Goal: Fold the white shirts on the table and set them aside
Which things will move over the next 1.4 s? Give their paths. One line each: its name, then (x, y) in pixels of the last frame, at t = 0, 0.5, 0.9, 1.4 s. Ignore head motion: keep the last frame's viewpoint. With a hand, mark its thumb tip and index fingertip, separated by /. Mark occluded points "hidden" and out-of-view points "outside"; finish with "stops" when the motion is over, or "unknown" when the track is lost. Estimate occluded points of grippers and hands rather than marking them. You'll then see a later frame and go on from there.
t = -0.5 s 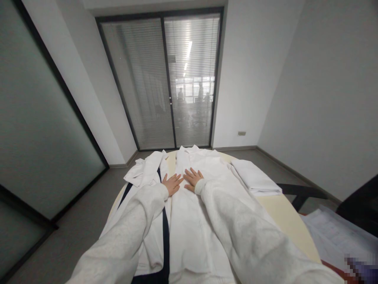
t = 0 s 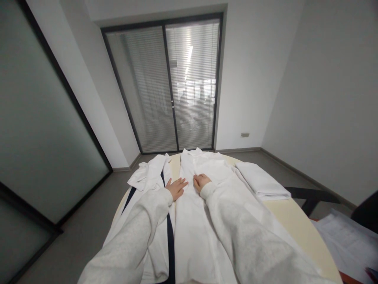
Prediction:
right hand: (194, 180)/(192, 179) (192, 185)/(192, 180) (191, 186)/(191, 178) (227, 175)/(230, 170)

